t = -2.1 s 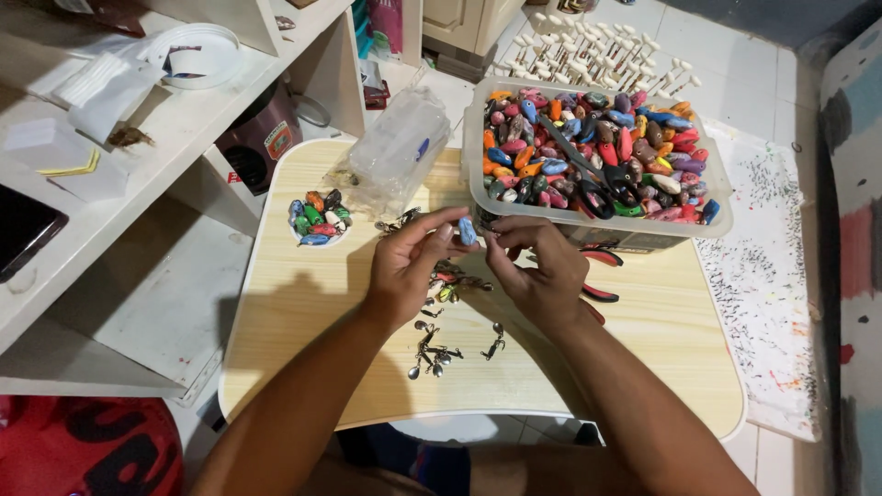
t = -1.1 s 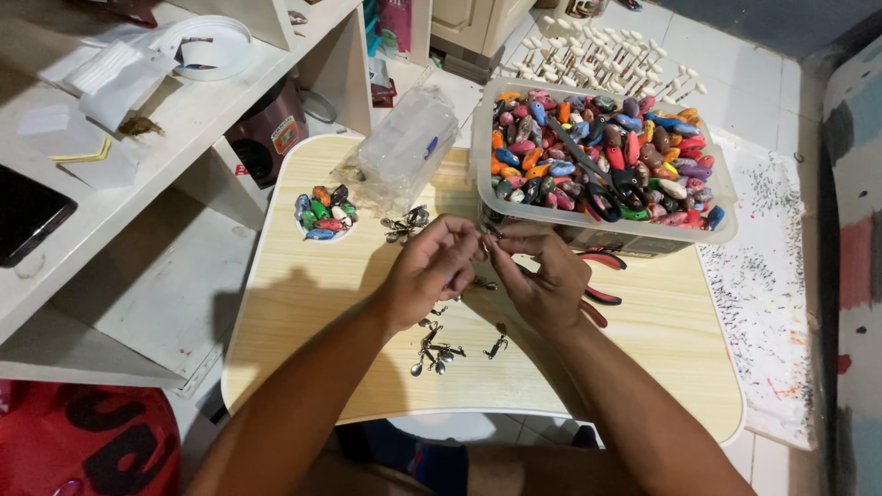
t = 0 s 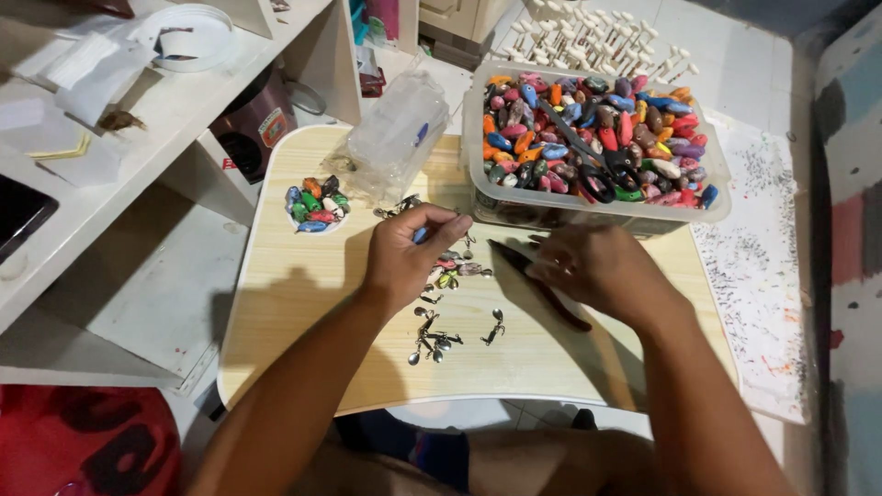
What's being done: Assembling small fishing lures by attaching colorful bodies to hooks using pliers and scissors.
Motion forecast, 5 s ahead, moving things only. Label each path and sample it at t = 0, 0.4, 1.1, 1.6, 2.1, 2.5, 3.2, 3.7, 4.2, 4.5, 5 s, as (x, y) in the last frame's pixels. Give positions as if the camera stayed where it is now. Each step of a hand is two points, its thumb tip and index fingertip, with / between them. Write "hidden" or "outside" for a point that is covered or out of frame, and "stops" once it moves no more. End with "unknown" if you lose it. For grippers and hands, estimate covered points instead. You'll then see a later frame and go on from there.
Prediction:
red-handled needle-nose pliers: (537, 277) (537, 278) (508, 231) (508, 211) (539, 253) (539, 262) (541, 269) (536, 273) (535, 275) (538, 266) (517, 250)
metal hook with wire and spinner: (466, 231) (470, 234) (474, 227) (477, 235) (467, 232) (480, 245) (488, 252) (484, 257) (484, 255) (471, 240) (477, 248)
left hand: (465, 223)/(464, 225) (465, 225)/(462, 223) (467, 234)/(457, 227) (467, 248)/(461, 240) (468, 246)/(479, 219) (477, 258)/(491, 237) (483, 260)/(501, 242) (481, 265)/(502, 246) (479, 257)/(498, 244) (463, 250)/(476, 221) (470, 251)/(479, 244)
right hand: (546, 268)/(548, 261) (547, 318)/(566, 278) (491, 247)/(485, 229) (499, 239)/(500, 229) (555, 280)/(529, 244) (549, 280)/(530, 254) (549, 288)/(532, 281) (541, 292)/(545, 287) (540, 295)/(552, 305) (551, 294)/(551, 284) (486, 268)/(501, 263)

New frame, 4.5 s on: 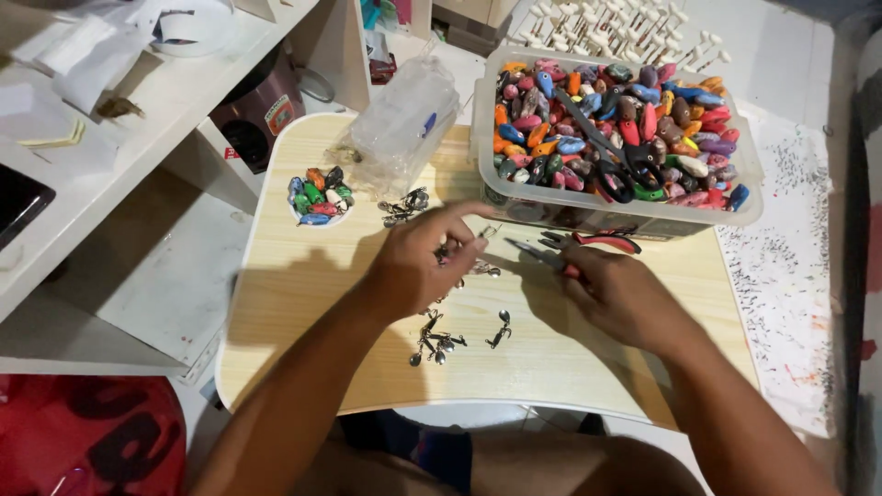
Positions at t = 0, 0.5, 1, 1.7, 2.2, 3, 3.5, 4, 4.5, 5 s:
blue lure body: hidden hidden (440, 233) (436, 235) (439, 237) (447, 243) (455, 248) stops
red-handled needle-nose pliers: (557, 262) (535, 245) (537, 236) (548, 259) (548, 261) (552, 262) stops
metal hook with wire and spinner: (487, 234) (493, 242) (490, 240) (486, 240) (488, 245) (491, 243) (493, 247) stops
left hand: (478, 244)/(493, 213) (485, 246)/(495, 238) (488, 232)/(489, 238) (485, 232)/(489, 232) (488, 232)/(489, 235) (494, 237)/(493, 241) (499, 238)/(496, 247) (491, 243)/(492, 249) (499, 244)/(497, 251) (500, 244)/(496, 252)
right hand: (569, 293)/(569, 282) (501, 264)/(517, 259) (496, 255)/(498, 257) (563, 274)/(554, 245) (562, 275)/(557, 252) (563, 280)/(562, 257) (569, 251)/(571, 243) (566, 261)/(566, 248) (565, 272)/(563, 253) (569, 258)/(569, 244)

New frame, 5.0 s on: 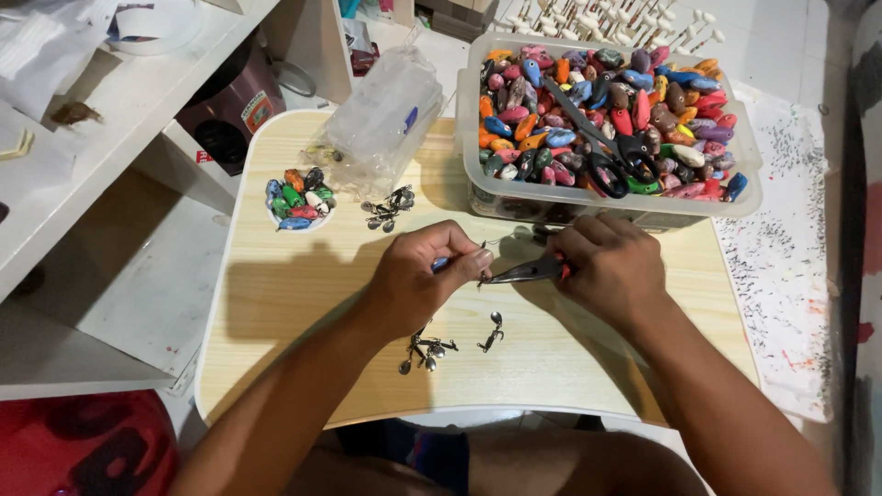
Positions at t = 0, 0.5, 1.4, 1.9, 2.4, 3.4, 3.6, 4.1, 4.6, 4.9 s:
blue lure body: (440, 263) (436, 261) (429, 254) (401, 235) (397, 237) (421, 237) (426, 237) (469, 190) (476, 203) (469, 202)
red-handled needle-nose pliers: (549, 269) (541, 268) (542, 270) (528, 267) (518, 281) (488, 301) stops
metal hook with wire and spinner: (482, 262) (478, 259) (475, 249) (447, 224) (440, 226) (493, 247) (514, 211) (518, 189) (499, 215) (494, 220)
left hand: (487, 255)/(484, 263) (480, 251)/(482, 258) (475, 242)/(477, 248) (443, 212)/(448, 210) (441, 216)/(444, 219) (506, 296)/(486, 263) (435, 247)/(452, 219) (481, 208)/(469, 179) (458, 199)/(477, 169) (446, 196)/(468, 167)
right hand: (562, 262)/(563, 248) (551, 271)/(554, 249) (548, 280)/(543, 255) (542, 287)/(549, 252) (521, 293)/(533, 256) (519, 213)/(500, 220) (544, 212)/(521, 202) (545, 201)/(525, 181) (516, 229)/(504, 206) (505, 239)/(502, 216)

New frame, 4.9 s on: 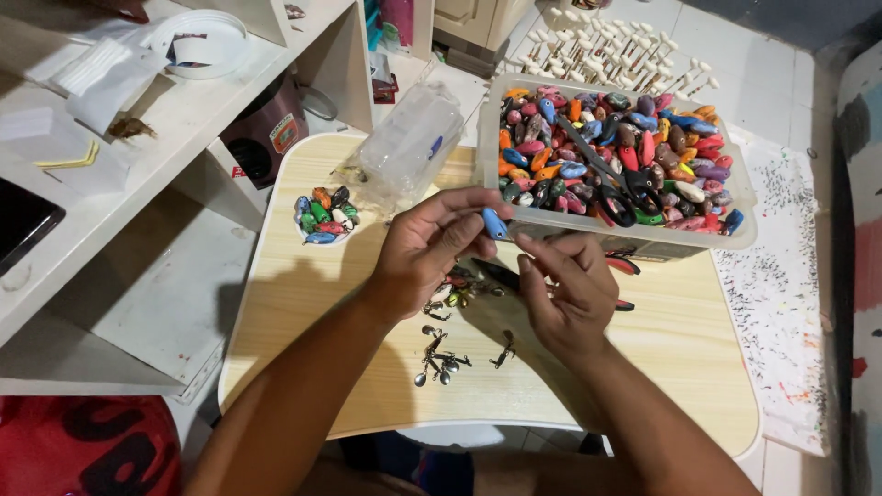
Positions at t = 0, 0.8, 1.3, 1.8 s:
blue lure body: (493, 223) (482, 219) stops
left hand: (474, 217)/(493, 192) (460, 208)/(484, 189) stops

